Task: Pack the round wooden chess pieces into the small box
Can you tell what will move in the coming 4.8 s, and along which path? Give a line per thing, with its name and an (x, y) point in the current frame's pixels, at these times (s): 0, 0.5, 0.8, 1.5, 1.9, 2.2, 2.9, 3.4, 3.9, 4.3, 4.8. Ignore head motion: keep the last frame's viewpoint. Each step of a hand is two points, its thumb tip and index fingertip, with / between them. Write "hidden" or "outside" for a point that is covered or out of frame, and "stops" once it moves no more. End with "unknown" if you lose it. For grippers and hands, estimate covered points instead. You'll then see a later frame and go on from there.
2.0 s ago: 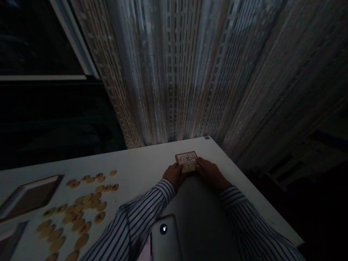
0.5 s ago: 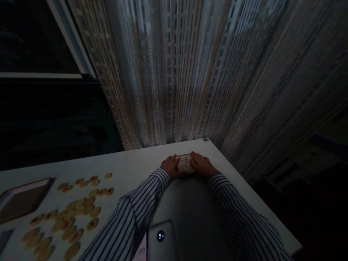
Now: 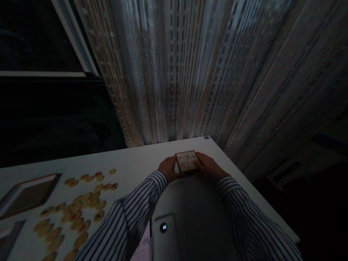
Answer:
right hand: (195, 162)/(194, 153) (196, 170)/(196, 158) (196, 170)/(196, 159) (196, 170)/(196, 158) (196, 170)/(196, 158) (196, 169)/(196, 158) (203, 161)/(203, 153) (195, 162)/(193, 153) (176, 172)/(173, 162) (150, 183)/(147, 172) (127, 193)/(126, 186)

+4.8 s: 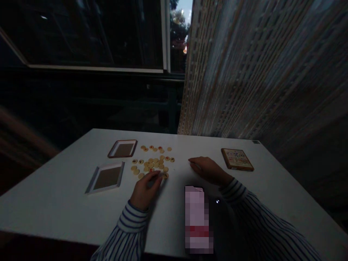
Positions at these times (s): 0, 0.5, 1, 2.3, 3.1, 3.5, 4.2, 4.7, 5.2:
white-rimmed cardboard box tray: (107, 178) (107, 178) (107, 178) (113, 178) (112, 178) (112, 177) (113, 171) (120, 164) (130, 161)
left hand: (162, 178)/(161, 172) (143, 177)/(143, 173) (116, 176)/(116, 173) (87, 185)/(87, 182) (90, 184)/(92, 181) (88, 185)/(90, 181) (88, 183)/(89, 178) (98, 176)/(97, 172) (110, 171)/(108, 167)
right hand: (192, 165)/(188, 161) (175, 166)/(172, 163) (159, 166)/(160, 167) (123, 179)/(121, 174) (115, 182)/(113, 179) (115, 182)/(112, 178) (121, 175)/(116, 169) (131, 165)/(123, 159) (142, 161)/(134, 154)

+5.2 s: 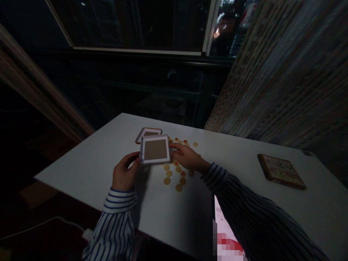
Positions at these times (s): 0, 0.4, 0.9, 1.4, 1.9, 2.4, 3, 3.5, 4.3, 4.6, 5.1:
white-rimmed cardboard box tray: (155, 149) (161, 149) (168, 149) (179, 149) (188, 150) (198, 152) (207, 153) (212, 154) (219, 158) (221, 160) (225, 163)
left hand: (141, 159)/(139, 153) (147, 158)/(145, 152) (155, 157)/(153, 152) (166, 157)/(164, 151) (176, 157)/(174, 153) (186, 160)/(185, 156) (193, 162)/(194, 159) (197, 164)/(199, 160) (206, 170)/(208, 164) (208, 171)/(210, 166) (211, 174)/(213, 168)
right hand: (172, 154)/(164, 145) (179, 153)/(170, 146) (185, 154)/(177, 146) (197, 155)/(189, 146) (207, 157)/(199, 149) (217, 160)/(209, 151) (228, 164)/(220, 155) (234, 167)/(227, 157) (238, 178)/(233, 162) (241, 180)/(236, 164) (243, 181)/(239, 166)

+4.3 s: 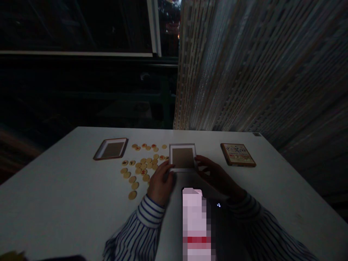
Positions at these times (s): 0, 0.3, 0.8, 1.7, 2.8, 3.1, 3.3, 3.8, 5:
white-rimmed cardboard box tray: (183, 157) (185, 158) (189, 160) (192, 164) stops
left hand: (171, 172)/(173, 165) (174, 173)/(176, 166) (177, 174)/(179, 168) (180, 176)/(182, 169) (180, 177)/(184, 170) (180, 177)/(184, 170) (180, 177)/(183, 171) (170, 173)/(171, 166) (161, 178)/(159, 172)
right hand: (200, 172)/(194, 158) (203, 173)/(198, 159) (206, 174)/(201, 160) (208, 177)/(201, 164) (208, 176)/(201, 165) (207, 177)/(202, 166) (207, 177)/(202, 165) (206, 173)/(204, 162) (168, 177)/(166, 173)

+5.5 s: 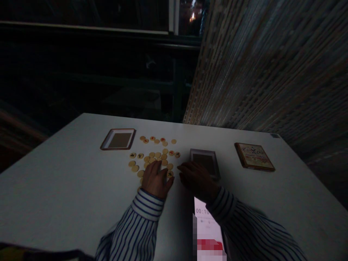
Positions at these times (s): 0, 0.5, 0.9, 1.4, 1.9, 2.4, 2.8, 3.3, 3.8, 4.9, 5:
round wooden chess piece: (170, 174) (170, 174) (171, 171) (173, 170) (175, 171) (179, 172) (182, 169) (187, 167) stops
left hand: (171, 177)/(168, 170) (170, 176)/(168, 170) (171, 175)/(171, 166) (173, 174)/(172, 165) (175, 175)/(175, 167) (180, 177)/(178, 168) (179, 173)/(179, 167) (184, 163)/(185, 162) (185, 164)/(184, 163) (184, 164)/(182, 159) (184, 164)/(182, 160)
right hand: (182, 175)/(177, 170) (182, 175)/(178, 170) (183, 175)/(178, 170) (184, 174)/(178, 169) (184, 171)/(180, 167) (183, 173)/(180, 170) (185, 169)/(180, 168) (190, 166)/(183, 164) (189, 165)/(185, 164) (191, 164)/(187, 161) (191, 164)/(187, 160)

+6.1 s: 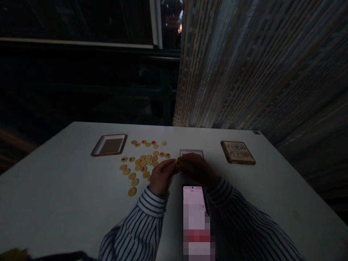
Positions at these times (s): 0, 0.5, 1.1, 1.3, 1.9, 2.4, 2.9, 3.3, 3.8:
round wooden chess piece: (179, 164) (184, 163) (199, 162) (200, 162) (202, 160) (202, 164) stops
left hand: (176, 163)/(175, 160) (183, 163)/(182, 160) (181, 162)/(181, 160) (181, 164)/(182, 160) stops
right hand: (181, 168)/(178, 161) (187, 167)/(185, 162) (199, 163)/(196, 160) (201, 165)/(198, 161) (203, 164)/(200, 162) (204, 169)/(202, 168) stops

